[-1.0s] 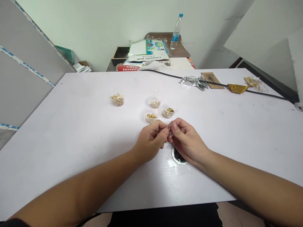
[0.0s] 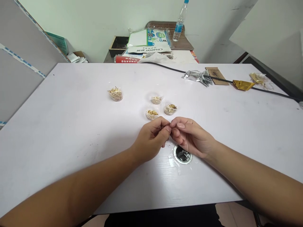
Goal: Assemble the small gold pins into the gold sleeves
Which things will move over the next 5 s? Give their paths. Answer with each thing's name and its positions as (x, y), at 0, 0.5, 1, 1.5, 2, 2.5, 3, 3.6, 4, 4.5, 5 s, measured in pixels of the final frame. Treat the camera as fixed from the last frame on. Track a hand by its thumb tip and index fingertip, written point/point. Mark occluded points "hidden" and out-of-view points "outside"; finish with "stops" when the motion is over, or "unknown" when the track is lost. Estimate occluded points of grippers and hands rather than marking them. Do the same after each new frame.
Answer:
left hand: (171, 127)/(170, 132) (173, 128)/(172, 134) (173, 128)/(172, 135) (174, 130)/(172, 138) (175, 132)/(172, 139) (175, 133)/(172, 139) (174, 135)/(171, 141) (171, 133)/(173, 136) (171, 134)/(171, 138) stops
right hand: (177, 124)/(173, 126) (179, 128)/(176, 127) (180, 128)/(176, 127) (181, 131)/(181, 128) (181, 131)/(183, 130) (181, 132)/(184, 132) (180, 132)/(182, 131) (179, 129)/(181, 127) (180, 130)/(180, 128) (181, 131)/(182, 129) (179, 131)/(179, 128)

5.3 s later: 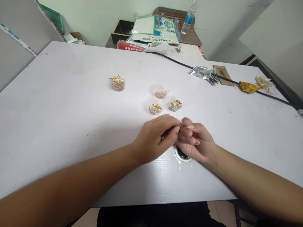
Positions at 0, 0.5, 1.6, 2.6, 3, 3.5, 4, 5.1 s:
gold sleeve: (181, 126) (182, 126) (182, 126) (176, 122) (179, 124) (184, 134) (185, 135) (182, 129)
left hand: (176, 129)/(178, 134) (176, 129)/(178, 134) (175, 130)/(177, 136) (172, 125)/(173, 130) (176, 128)/(175, 134) (181, 134)/(175, 140) (183, 134)/(176, 140) (182, 129)/(179, 136)
right hand: (188, 127)/(189, 124) (187, 128)/(190, 127) (185, 128)/(186, 126) (178, 124)/(179, 123) (181, 126)/(181, 134) (186, 135)/(184, 149) (187, 134)/(187, 148) (183, 129)/(187, 143)

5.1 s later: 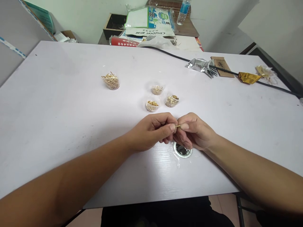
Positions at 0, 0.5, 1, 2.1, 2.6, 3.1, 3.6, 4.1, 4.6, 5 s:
gold sleeve: (178, 126) (179, 123) hidden hidden hidden (186, 127) (184, 125) (178, 126) stops
thin gold pin: hidden hidden hidden hidden hidden (184, 128) (180, 126) (177, 125) stops
left hand: (178, 126)/(176, 133) (179, 124)/(174, 132) (188, 117)/(176, 126) (152, 80)/(156, 85) (184, 72)/(182, 81) (185, 127)/(178, 133) (180, 126)/(180, 131) (178, 126)/(178, 131) (177, 127)/(178, 132) (176, 128)/(176, 131)
right hand: (179, 125)/(184, 140) (182, 125)/(181, 132) (187, 115)/(182, 119) (168, 124)/(165, 125) (180, 115)/(176, 115) (190, 125)/(190, 129) (190, 126)/(187, 126) (186, 128)/(181, 129) (188, 125)/(182, 128) (186, 125)/(183, 126)

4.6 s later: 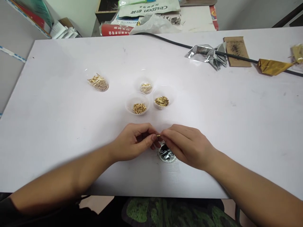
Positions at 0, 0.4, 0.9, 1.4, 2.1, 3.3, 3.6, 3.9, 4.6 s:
right hand: (169, 136)/(161, 139) (167, 136)/(162, 137) (166, 137)/(162, 138) (165, 138)/(161, 139) (166, 137)/(162, 140) (162, 139)/(160, 140) (166, 137)/(164, 141) (168, 140)/(170, 147) (167, 140)/(172, 149)

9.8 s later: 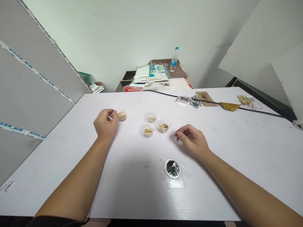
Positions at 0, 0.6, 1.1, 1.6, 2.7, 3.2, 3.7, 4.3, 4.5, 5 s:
left hand: (115, 113)/(115, 114) (130, 117)/(130, 113) (143, 132)/(146, 136) (142, 130)/(145, 134) (159, 144)/(166, 144) (161, 146)/(166, 145) (160, 145)/(161, 144) (158, 144)/(158, 143) stops
right hand: (178, 133)/(180, 136) (179, 130)/(177, 130) (165, 126)/(162, 125) (166, 125)/(163, 125) (161, 136)/(163, 141) (163, 136)/(165, 142) (164, 135)/(166, 141) (162, 141)/(161, 140) stops

